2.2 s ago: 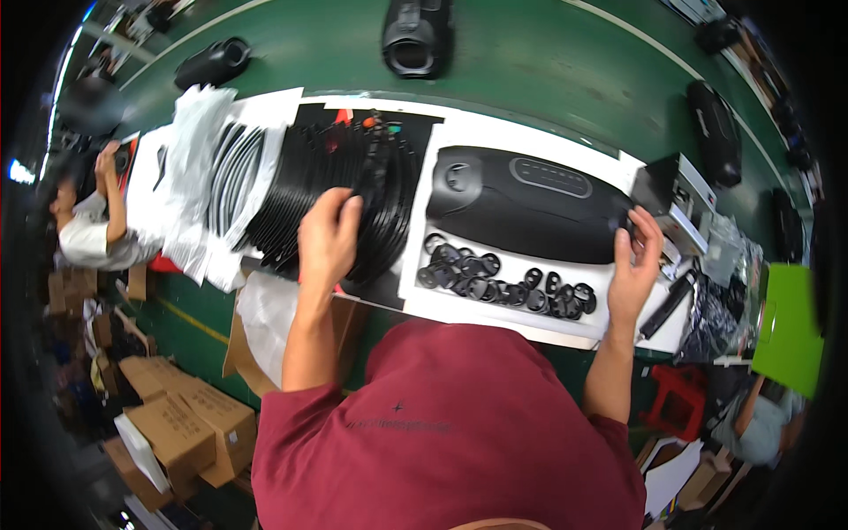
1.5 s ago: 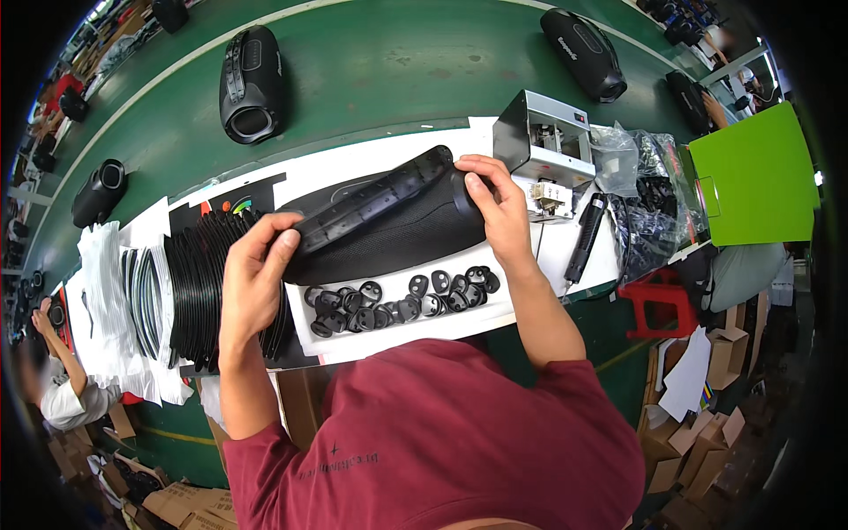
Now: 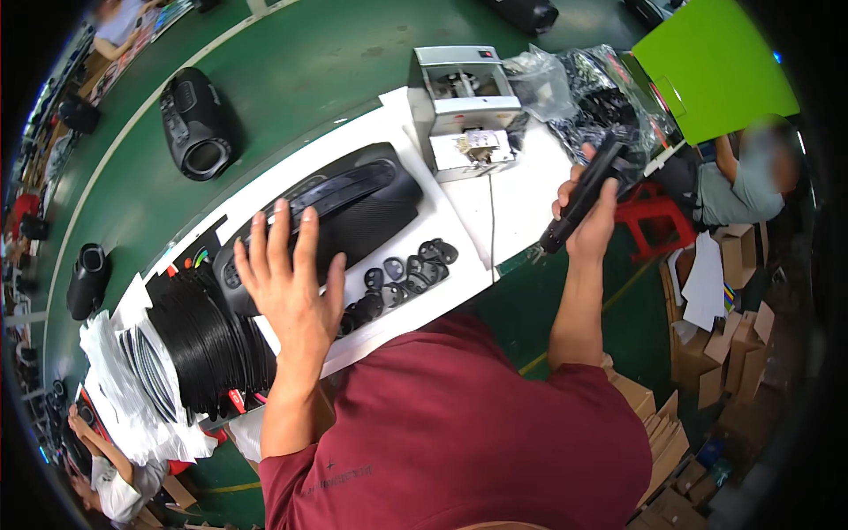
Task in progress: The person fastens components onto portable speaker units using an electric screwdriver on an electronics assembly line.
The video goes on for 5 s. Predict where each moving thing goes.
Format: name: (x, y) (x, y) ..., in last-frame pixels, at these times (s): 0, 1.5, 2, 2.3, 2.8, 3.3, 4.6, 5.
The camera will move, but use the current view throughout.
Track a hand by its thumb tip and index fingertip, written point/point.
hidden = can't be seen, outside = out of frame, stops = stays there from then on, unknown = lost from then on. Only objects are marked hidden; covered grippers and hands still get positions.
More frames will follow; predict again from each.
curved black handle strip: (322, 203) (316, 212) (324, 207) (325, 202) (323, 207) hidden (312, 211) (278, 241)
black electric screwdriver: (582, 196) (456, 67) (521, 86) (527, 108) (530, 96) (468, 81) (477, 118) (124, 286)
right hand: (611, 182)/(590, 151) (584, 97)/(394, 55) (635, 140)/(453, 31) (569, 120)/(492, 88) (661, 162)/(482, 45) (590, 124)/(396, 87) (734, 210)/(467, 14) (159, 302)/(106, 286)

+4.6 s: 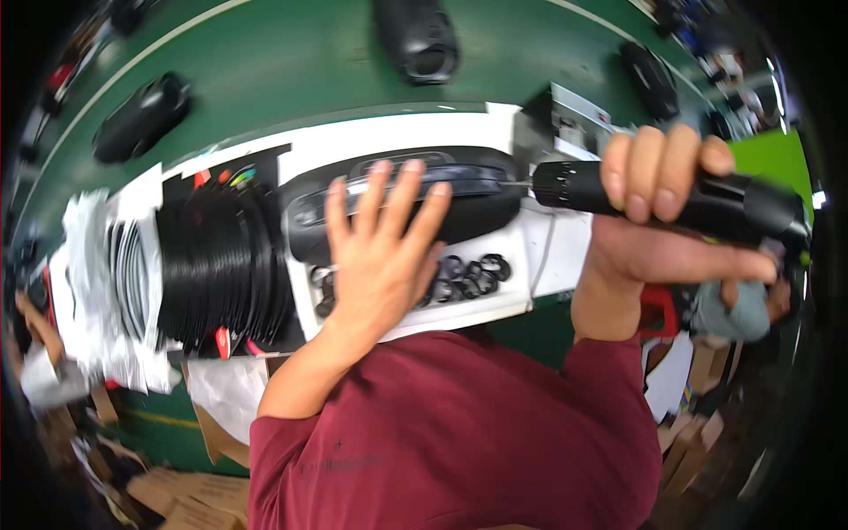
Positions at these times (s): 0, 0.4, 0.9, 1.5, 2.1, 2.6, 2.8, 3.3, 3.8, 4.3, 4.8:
black portable speaker: (404, 203) (404, 203) (404, 203) (404, 203) (404, 203) (404, 203) (404, 203) (404, 203) (404, 203) (393, 181) (321, 55)
curved black handle strip: (417, 183) (346, 202) (348, 201) (366, 196) (422, 184) (370, 197) (330, 208) (347, 187) (368, 161) (396, 130) hidden
black electric screwdriver: (662, 199) (248, 158) (223, 163) (458, 116) (622, 174) (580, 209) (282, 211) (223, 200) (264, 165) (626, 231) (591, 227)
left hand: (429, 247)/(443, 189) (428, 239)/(429, 190) (429, 244)/(432, 200) (438, 252)/(440, 197) (421, 248)/(434, 187) (433, 248)/(442, 194) (425, 245)/(434, 201) (427, 241)/(433, 194) (425, 246)/(432, 197) (358, 155)/(338, 142) outside/(304, 1)
right hand: (760, 310)/(721, 165) (488, 228)/(183, 154) (319, 159)/(189, 170) (710, 233)/(378, 2) (669, 190)/(614, 152) (744, 358)/(636, 157) (578, 389)/(182, 193) (321, 261)/(190, 206) (366, 227)/(238, 128) (655, 211)/(640, 210) (600, 210)/(614, 211)

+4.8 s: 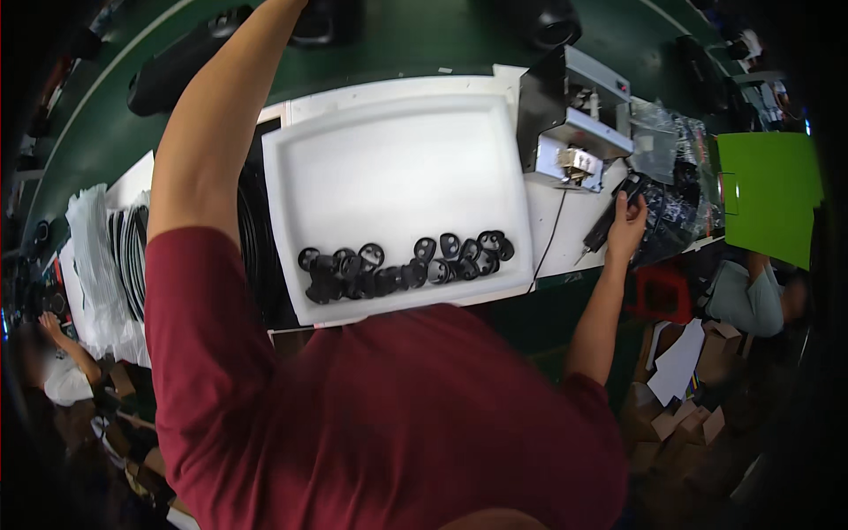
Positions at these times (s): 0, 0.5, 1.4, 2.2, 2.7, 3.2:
black portable speaker: (325, 19) (327, 3) outside stops
black portable speaker: (179, 64) (179, 64) (179, 64) (236, 38) (246, 35) (264, 26)
small black plastic cap: hidden hidden (334, 140) (188, 44) (203, 42) hidden
small black plastic cap: hidden hidden (446, 165) outside outside hidden
left hand: outside (361, 73)/(356, 51) (322, 142)/(329, 125) (183, 45)/(182, 47) (195, 41)/(196, 43) (199, 38)/(203, 55)
right hand: (623, 198)/(638, 200) (526, 230)/(533, 212) (445, 155)/(441, 150) outside outside outside

